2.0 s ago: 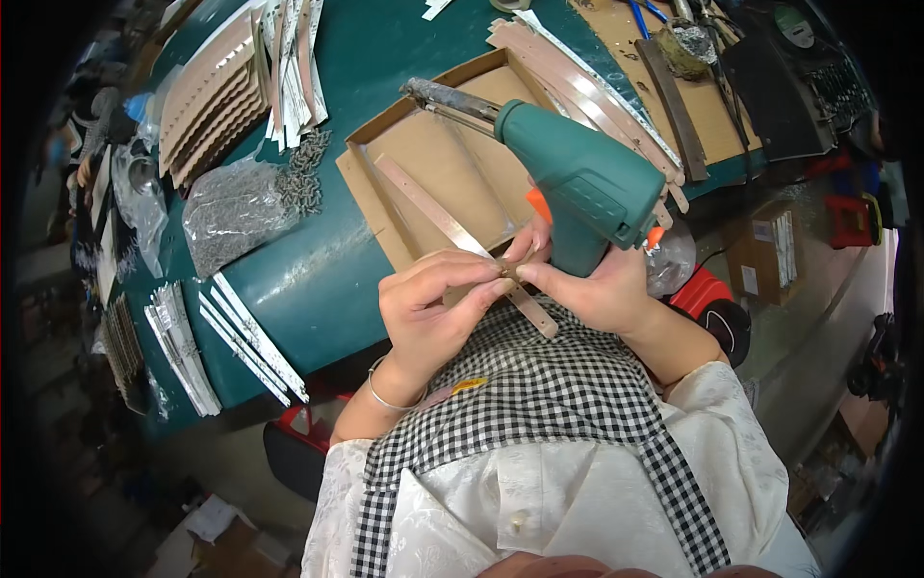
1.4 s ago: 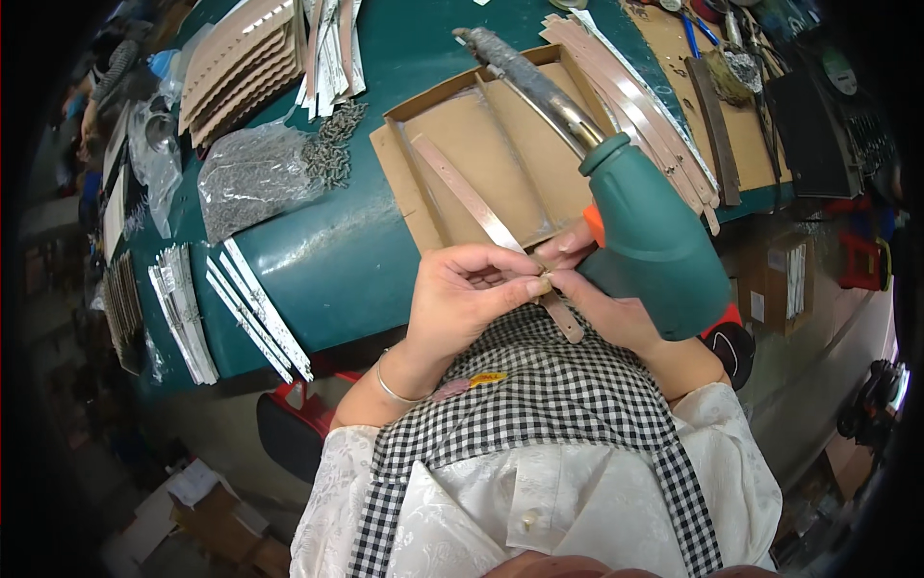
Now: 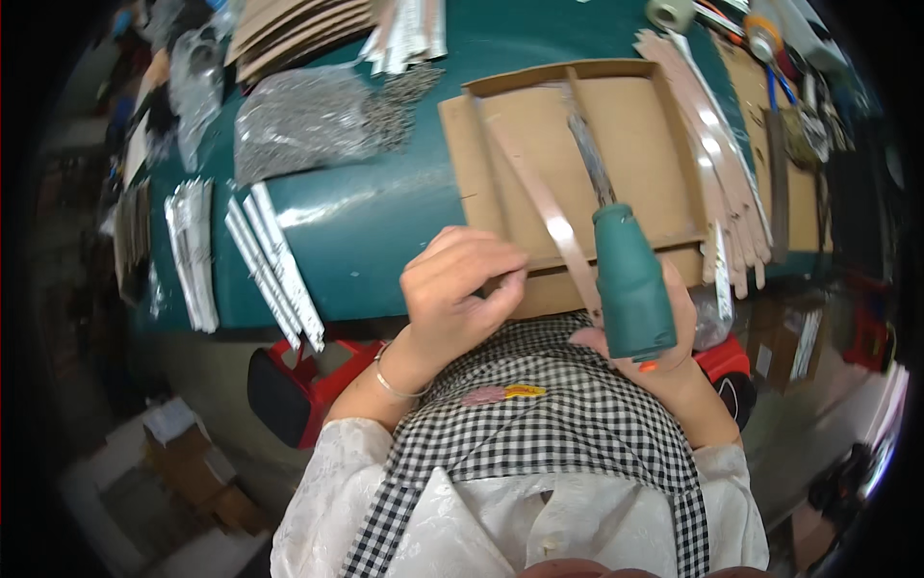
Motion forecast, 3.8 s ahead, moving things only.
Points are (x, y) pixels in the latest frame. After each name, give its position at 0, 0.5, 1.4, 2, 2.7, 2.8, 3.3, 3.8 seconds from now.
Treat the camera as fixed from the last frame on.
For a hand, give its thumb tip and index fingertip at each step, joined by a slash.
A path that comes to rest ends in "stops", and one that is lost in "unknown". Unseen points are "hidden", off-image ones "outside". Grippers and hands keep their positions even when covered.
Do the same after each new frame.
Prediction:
green soldering gun: (628, 267) (664, 230) (683, 212) (680, 206) (668, 205) (669, 205) (661, 202) (659, 202)
white LED strip with copper back: (559, 231) (608, 213) (593, 222) stops
left hand: (515, 266)/(519, 258) (526, 243)/(533, 240) (568, 201)/(577, 193) stops
right hand: (582, 325)/(631, 260) (621, 294)/(642, 259) (626, 263)/(650, 214) (624, 257)/(642, 222) (607, 256)/(637, 221) (608, 256)/(638, 221) (606, 255)/(638, 213) (607, 255)/(641, 207)

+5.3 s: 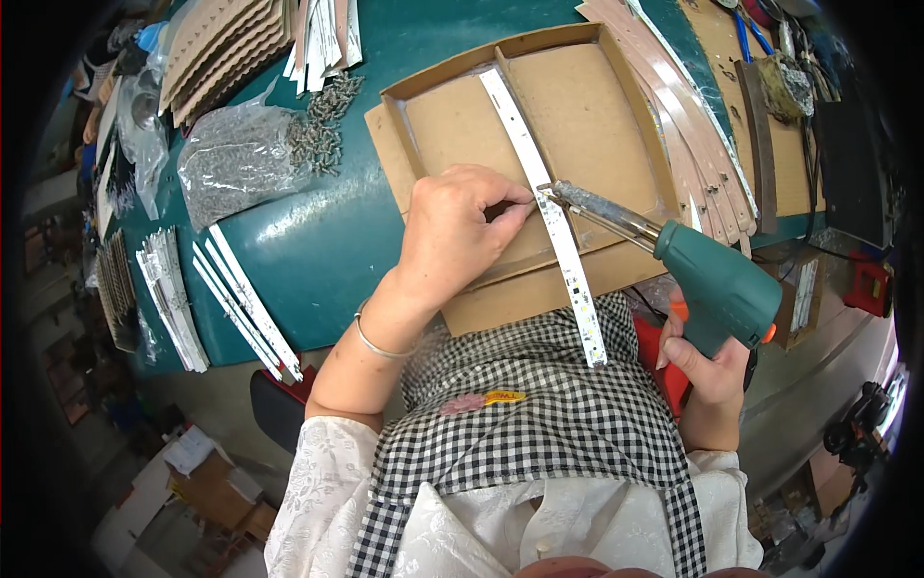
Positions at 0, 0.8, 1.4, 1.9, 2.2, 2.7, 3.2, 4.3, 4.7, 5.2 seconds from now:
green soldering gun: (703, 272) (701, 272) (702, 277) (710, 267) (752, 264) (838, 319) (754, 149) (739, 130) (819, 162) (704, 197)
white LED strip with copper back: (553, 211) (553, 211) (553, 211) (553, 211) (553, 211) (558, 211) (435, 227) (272, 298) (262, 295) (253, 293)
white LED strip with copper back: hidden hidden hidden hidden hidden hidden hidden hidden (727, 102) (542, 227)
left hand: (518, 204)/(521, 194) (519, 201)/(522, 193) (519, 203)/(522, 195) (522, 203)/(525, 195) (519, 211)/(523, 196) (569, 322)/(601, 298) (507, 343)/(512, 321) (322, 332)/(331, 317) (307, 338)/(314, 320) (318, 311)/(324, 296)
right hand: (667, 345)/(690, 277) (663, 335)/(680, 284) (662, 341)/(679, 289) (666, 343)/(696, 270) (696, 352)/(715, 265) (758, 299)/(811, 284) (736, 188)/(773, 160) (740, 171)/(763, 132) (775, 215)/(799, 181) (639, 290)/(661, 235)

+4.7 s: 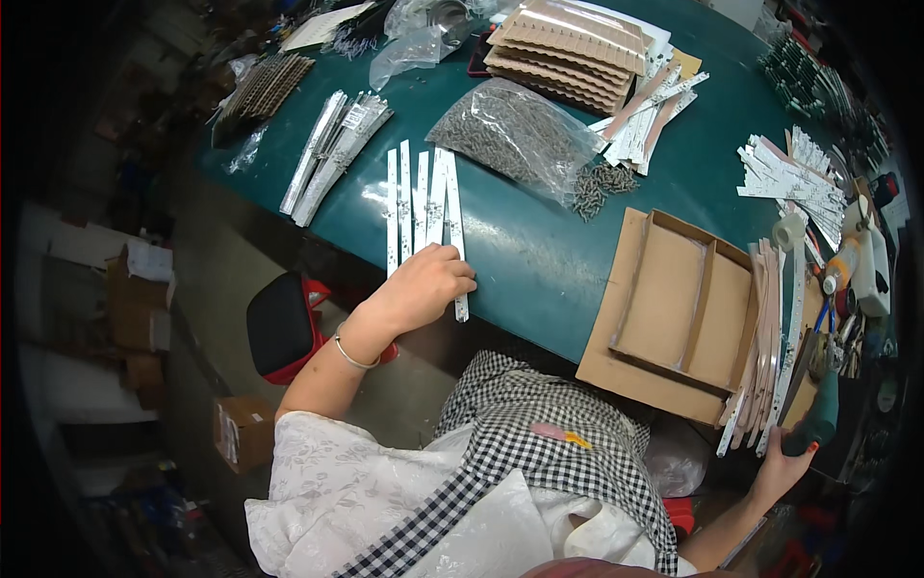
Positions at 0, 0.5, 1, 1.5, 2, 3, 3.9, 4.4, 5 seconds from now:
green soldering gun: (823, 407) (754, 388) (727, 394) (743, 398) (744, 397) (724, 348) (705, 390) (696, 385) (700, 384)
white LED strip with copper back: (793, 347) (676, 348) (676, 334) stops
small metal spring: hidden hidden hidden hidden (607, 210) (682, 367) (670, 325) stops
left hand: (449, 291)/(467, 285) (497, 282)/(513, 278) (601, 197)/(593, 188) (598, 213)/(601, 202) (604, 210)/(611, 201) (671, 377)/(678, 362) (661, 322)/(669, 316) stops
right hand: (778, 431)/(804, 416) (689, 424)/(719, 399) (663, 406)/(693, 394) (690, 405)/(717, 396) (692, 406)/(726, 392) (680, 374)/(706, 352) (665, 409)/(698, 384) (652, 406)/(685, 381) (655, 402)/(687, 380)

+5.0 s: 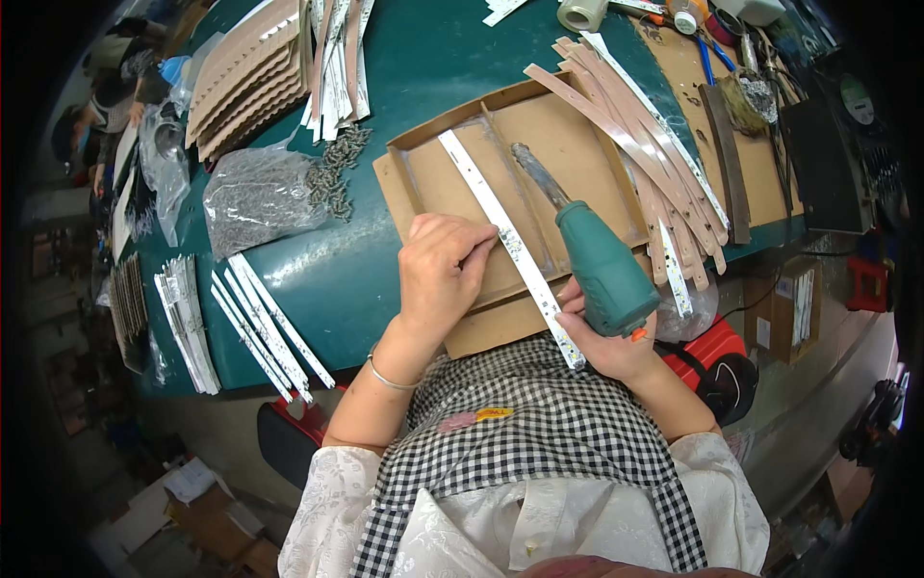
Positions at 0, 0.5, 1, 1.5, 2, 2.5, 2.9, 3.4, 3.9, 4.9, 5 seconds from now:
green soldering gun: (598, 260) (594, 262) (593, 261) (592, 260) (649, 257) (654, 285) (655, 280) (655, 273) (688, 260) (770, 221) (731, 190)
white LED strip with copper back: (515, 247) (515, 247) (515, 248) (516, 249) (519, 245) (519, 245) (519, 245) (519, 245) (519, 245) (515, 250) (497, 254)
left hand: (489, 237)/(491, 231) (490, 239)/(491, 232) (485, 237)/(487, 229) (487, 237)/(491, 230) (491, 237)/(494, 230) (491, 239)/(492, 234) (491, 239)/(492, 235) (493, 239)/(492, 236) (492, 241)/(493, 236) (543, 341)/(568, 313) (527, 353)/(552, 326)
right hand: (557, 318)/(578, 268) (554, 321)/(575, 267) (555, 320)/(574, 265) (556, 320)/(573, 267) (604, 330)/(616, 277) (627, 357)/(642, 292) (627, 353)/(637, 296) (629, 348)/(638, 291) (655, 343)/(666, 271) (720, 248)/(756, 222) (709, 228)/(741, 197)

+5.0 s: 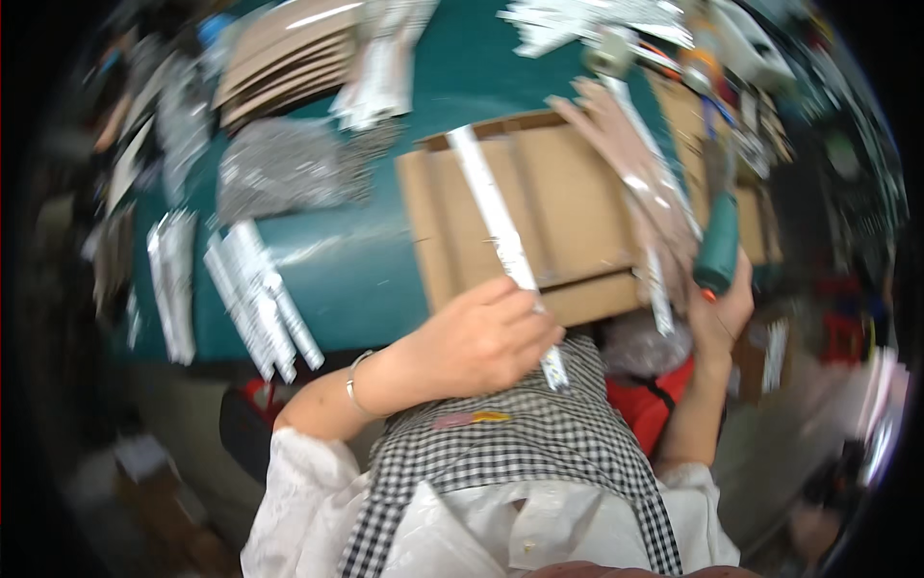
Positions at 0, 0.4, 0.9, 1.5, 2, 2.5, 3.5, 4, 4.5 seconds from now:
green soldering gun: (719, 236) (706, 225) (693, 216) (705, 270) (626, 269) (669, 272) (667, 272) (672, 266) (674, 266)
white LED strip with copper back: (511, 256) (278, 302) (278, 293) stops
white LED strip with copper back: hidden hidden hidden (554, 236) (516, 254) stops
left hand: (524, 352)/(551, 328) (331, 356)/(336, 336) (294, 344)/(302, 328) (358, 213)/(358, 205) (376, 189)/(367, 187) (361, 190)/(361, 186) (375, 218)/(365, 210) (380, 218)/(372, 210) (373, 209)/(364, 206)
right hand: (695, 267)/(727, 242) (700, 256)/(719, 225) (695, 249)/(713, 213) (639, 320)/(674, 269) (570, 324)/(587, 302) (604, 315)/(635, 274) (603, 314)/(630, 279) (608, 312)/(642, 268) (611, 311)/(647, 260)

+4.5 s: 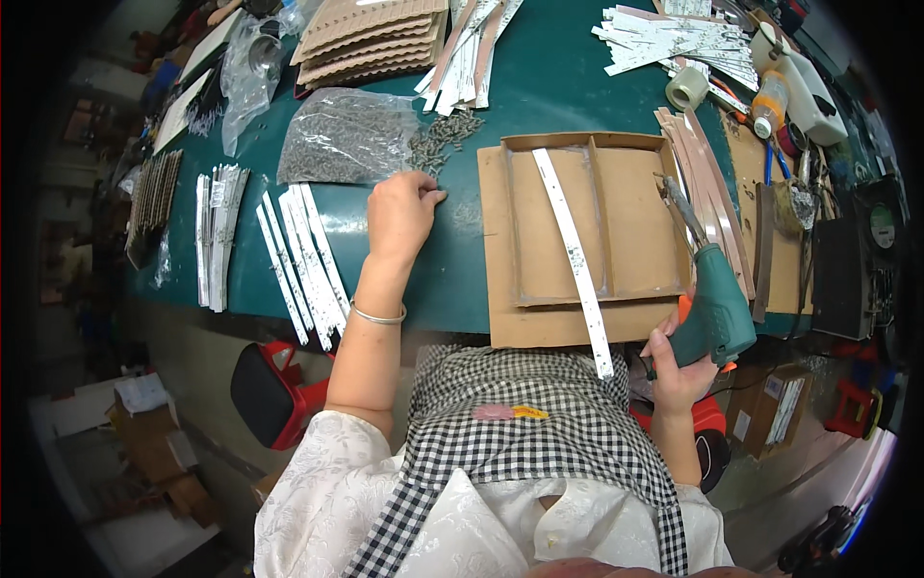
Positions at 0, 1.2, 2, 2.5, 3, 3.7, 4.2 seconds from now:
green soldering gun: (718, 296) (698, 279) (658, 271) (647, 272) (680, 277) (668, 289) (676, 297)
small metal spring: (442, 191) (560, 279) (603, 311) (602, 306) (569, 276) (559, 248) (561, 247)
left hand: (437, 194)/(429, 190) (551, 280)/(547, 266) (583, 317)/(592, 313) (586, 316)/(594, 303) (557, 276)/(561, 267) (548, 253)/(551, 244) (549, 251)/(555, 244)
right hand: (654, 330)/(694, 287) (638, 323)/(663, 285) (610, 320)/(622, 298) (603, 317)/(620, 288) (626, 316)/(649, 278) (624, 329)/(645, 298) (628, 334)/(652, 302)

